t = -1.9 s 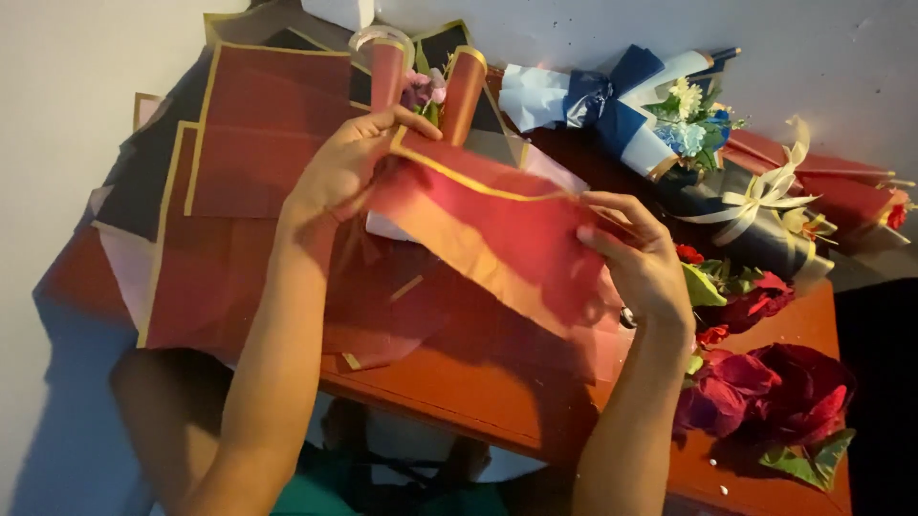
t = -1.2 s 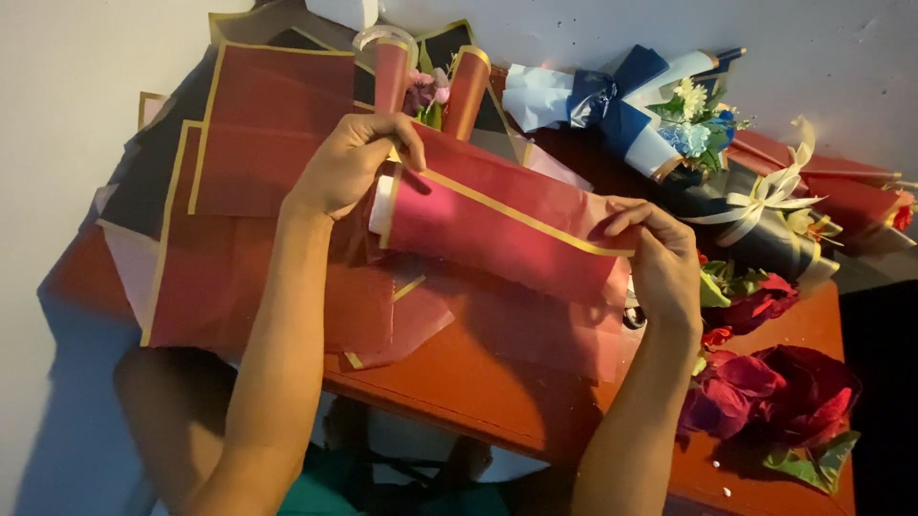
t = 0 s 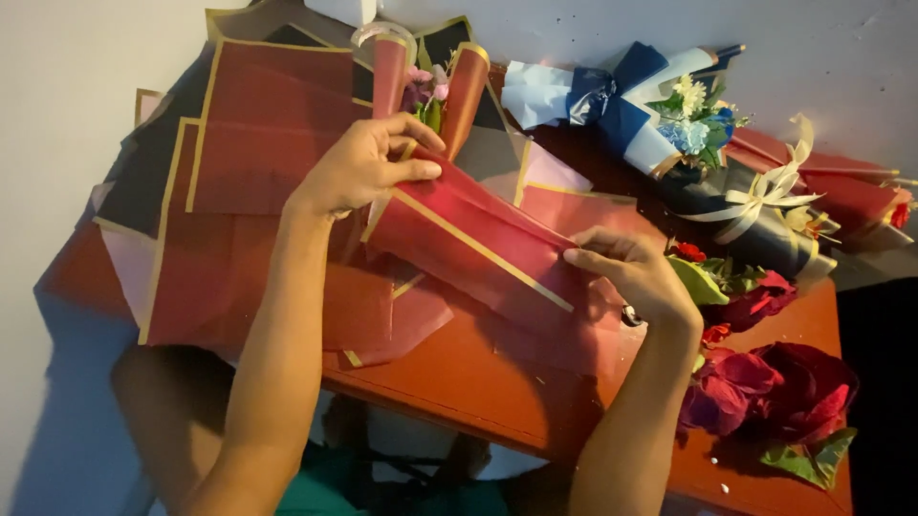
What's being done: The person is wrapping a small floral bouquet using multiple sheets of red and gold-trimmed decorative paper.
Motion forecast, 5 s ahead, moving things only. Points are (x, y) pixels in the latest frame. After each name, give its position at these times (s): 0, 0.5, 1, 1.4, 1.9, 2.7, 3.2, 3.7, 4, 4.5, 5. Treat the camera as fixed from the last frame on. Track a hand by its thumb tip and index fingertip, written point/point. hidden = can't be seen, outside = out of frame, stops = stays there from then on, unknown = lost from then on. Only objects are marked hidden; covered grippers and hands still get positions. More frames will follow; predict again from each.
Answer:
red gold-trimmed wrapping sheet: (485, 247) (477, 250) (466, 266) (462, 254) (479, 263) (535, 201) (558, 198) (590, 199) (588, 202) (590, 231) (587, 187)
pink flower bouquet with foam base: (427, 106) (427, 106) (427, 106) (427, 106) (427, 106) (427, 106) (481, 153) (576, 101) (545, 94) (588, 115) (550, 93)
left hand: (438, 176)/(442, 147) (467, 177)/(464, 170) (457, 158)/(453, 165) (434, 142)/(430, 146) (467, 181)/(452, 195) (424, 125)/(372, 139) (463, 200)/(421, 171) (508, 197)/(496, 122) (492, 185)/(487, 139) (513, 245)/(519, 198) (496, 201)/(494, 158)
right hand: (570, 268)/(562, 257) (549, 254)/(539, 229) (501, 250)/(494, 263) (551, 271)/(542, 292) (500, 224)/(502, 243) (549, 200)/(545, 190) (573, 199)/(569, 190) (559, 234)/(571, 221) (551, 231)/(592, 212) (479, 235)/(547, 207) (524, 215)/(560, 186)

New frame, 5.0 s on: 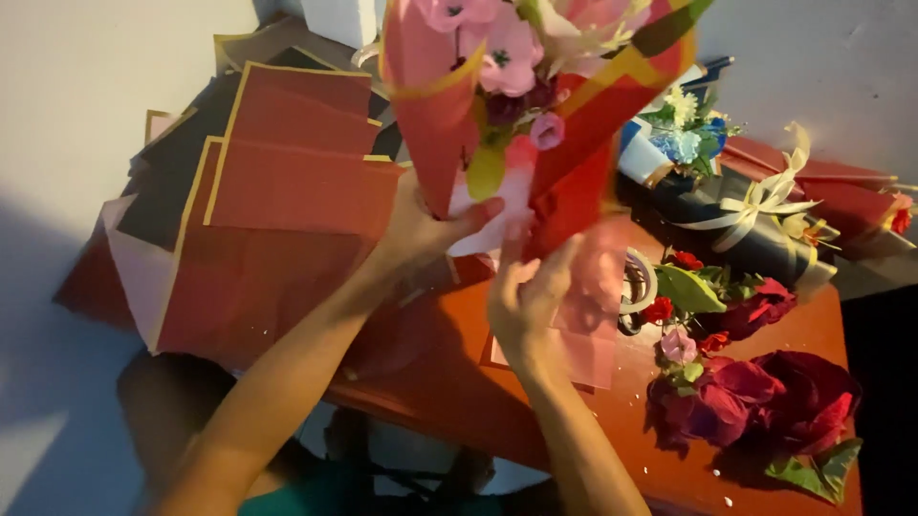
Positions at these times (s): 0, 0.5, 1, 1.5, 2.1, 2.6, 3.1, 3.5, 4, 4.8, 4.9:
red gold-trimmed wrapping sheet: (574, 198) (569, 213) (589, 192) (624, 234) (613, 217) (575, 191) (601, 180) (609, 197) (563, 210) (589, 209) (589, 209)
pink flower bouquet with foam base: (516, 107) (538, 114) (535, 114) (579, 172) (580, 153) (516, 93) (466, 92) (517, 105) (510, 105) (550, 110) (545, 111)
left hand: (486, 213)/(483, 171) (485, 202)/(486, 169) (489, 203)/(471, 146) (516, 238)/(504, 169) (488, 231)/(475, 168) (498, 207)/(476, 184) (495, 202)/(486, 163) (513, 232)/(503, 169) (513, 230)/(509, 170) (504, 219)/(510, 178) (506, 244)/(512, 194)
right hand: (513, 226)/(547, 197) (561, 223)/(663, 230) (605, 209)/(628, 209) (644, 228)/(632, 253) (594, 228)/(601, 283) (629, 261)/(690, 215) (524, 236)/(543, 203) (532, 242)/(566, 211) (537, 258)/(577, 216) (514, 258)/(569, 226) (520, 251)/(550, 229)

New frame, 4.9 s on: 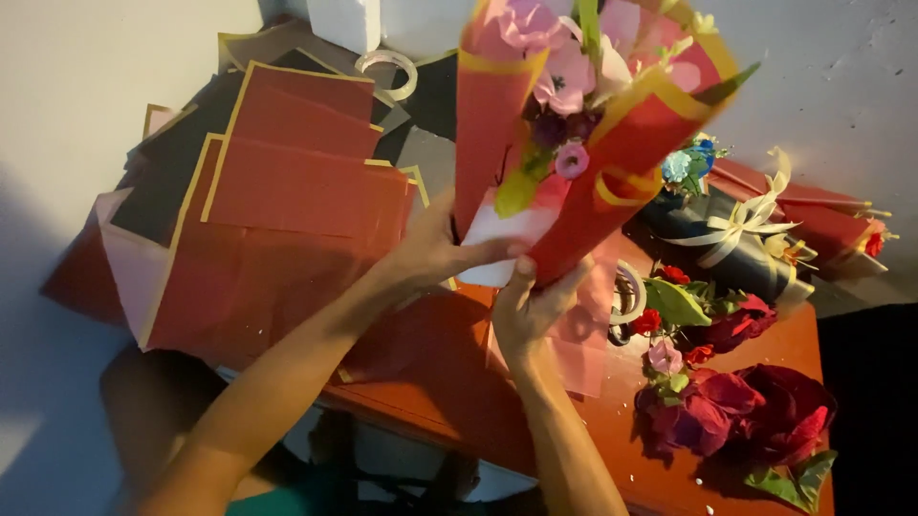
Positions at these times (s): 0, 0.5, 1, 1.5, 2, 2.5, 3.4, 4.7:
red gold-trimmed wrapping sheet: (588, 222) (609, 243) (570, 219) (547, 177) (577, 191) (567, 204) (553, 207) (566, 212)
pink flower bouquet with foam base: (562, 129) (594, 160) (566, 128) (499, 100) (520, 105) (506, 106) (519, 105) (545, 128)
left hand: (510, 253)/(517, 205) (521, 271)/(537, 188) (490, 260)/(509, 187) (486, 239)/(493, 163) (492, 254)/(500, 187) (485, 257)/(498, 195) (483, 248)/(497, 181) (512, 228)/(505, 173)
right hand: (521, 260)/(549, 240) (535, 258)/(586, 233) (528, 268)/(550, 231) (472, 259)/(531, 227) (471, 251)/(513, 252) (475, 257)/(523, 234) (465, 264)/(519, 237) (519, 234)/(523, 237)

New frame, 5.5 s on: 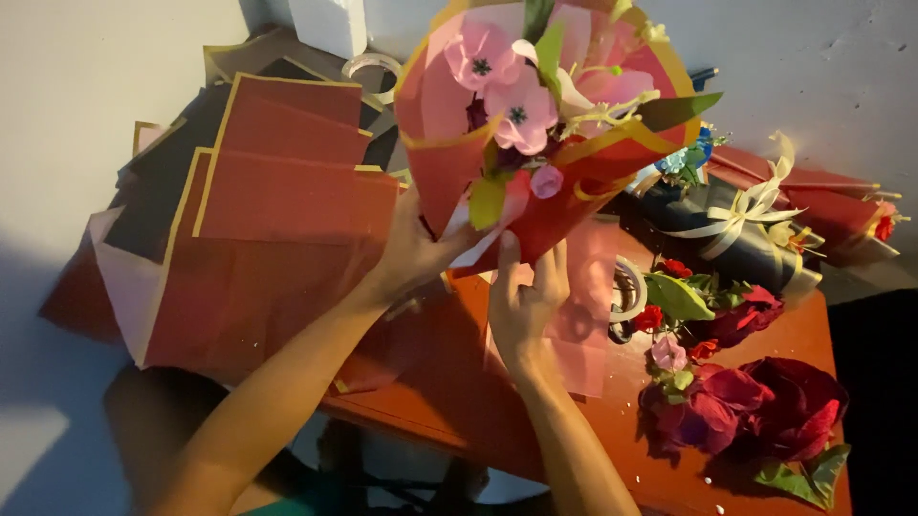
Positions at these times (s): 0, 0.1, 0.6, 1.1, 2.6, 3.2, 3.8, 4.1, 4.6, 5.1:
red gold-trimmed wrapping sheet: (559, 218) (558, 215) (577, 215) (557, 216) (589, 218) (584, 224) (571, 192) (530, 203) (567, 231) (576, 247)
pink flower bouquet with foam base: (528, 136) (524, 136) (522, 146) (519, 142) (499, 150) (515, 148) (470, 105) (484, 107) (515, 123) (513, 138)
left hand: (493, 222)/(486, 176) (490, 221)/(483, 176) (511, 235)/(498, 184) (510, 236)/(502, 188) (512, 235)/(496, 193) (519, 261)/(506, 194) (481, 233)/(474, 172) (481, 231)/(486, 179) (468, 252)/(481, 197) (459, 254)/(481, 204)
right hand: (511, 234)/(514, 220) (510, 238)/(515, 223) (546, 241)/(521, 232) (530, 241)/(528, 242) (538, 252)/(545, 240) (536, 271)/(546, 240) (484, 269)/(514, 228) (468, 261)/(512, 222) (455, 253)/(485, 238) (436, 253)/(472, 233)

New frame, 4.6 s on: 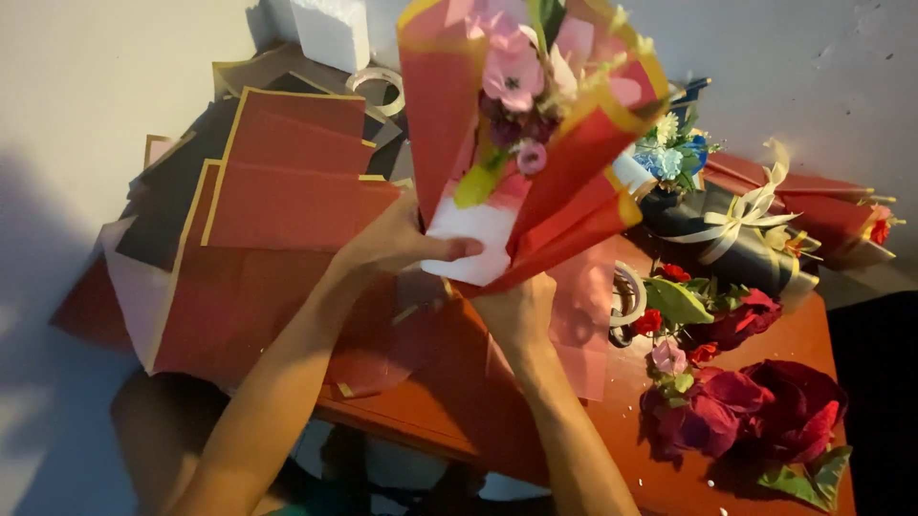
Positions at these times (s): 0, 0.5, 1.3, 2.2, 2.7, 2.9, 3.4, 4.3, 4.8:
red gold-trimmed wrapping sheet: (567, 236) (575, 251) (543, 232) (590, 222) (569, 248) (577, 266) (580, 253) (579, 242) (588, 235)
pink flower bouquet with foam base: (514, 132) (512, 147) (526, 147) (518, 144) (524, 165) (528, 182) (533, 175) (552, 161) (560, 157)
left hand: (470, 258)/(481, 204) (461, 260)/(482, 210) (477, 271)/(498, 217) (468, 255)/(489, 218) (478, 267)/(496, 213) (494, 274)/(507, 218) (483, 300)/(509, 233) (484, 265)/(494, 244) (504, 295)/(515, 222)
right hand: (457, 259)/(486, 244) (438, 259)/(473, 239) (443, 281)/(471, 266) (503, 246)/(508, 245) (510, 247)/(499, 257) (520, 259)/(501, 267) (527, 252)/(513, 264) (518, 231)/(518, 228) (527, 229)/(525, 230)

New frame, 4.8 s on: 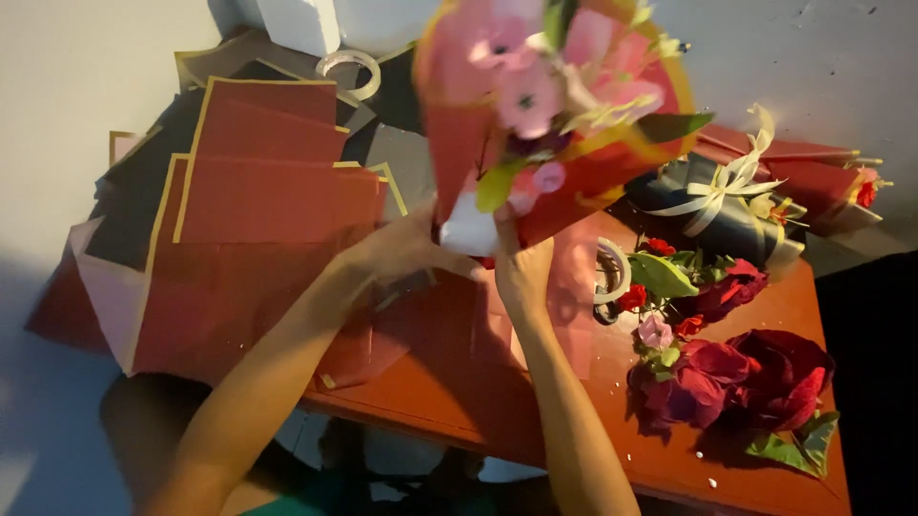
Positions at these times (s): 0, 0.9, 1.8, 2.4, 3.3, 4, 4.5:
red gold-trimmed wrapping sheet: (567, 212) (599, 212) (582, 198) (558, 193) (548, 201) (551, 202) (559, 196)
pink flower bouquet with foam base: (534, 132) (553, 129) (540, 138) (497, 119) stops
left hand: (482, 276)/(492, 202) (502, 231)/(498, 190) (471, 241)/(478, 213) (470, 232)/(475, 202) (482, 244)/(487, 209) stops
right hand: (504, 208)/(504, 210) (514, 211)/(537, 188) (523, 215)/(565, 189) (522, 221)/(545, 192) (512, 229)/(533, 202) (505, 231)/(528, 202) (508, 234)/(526, 210)

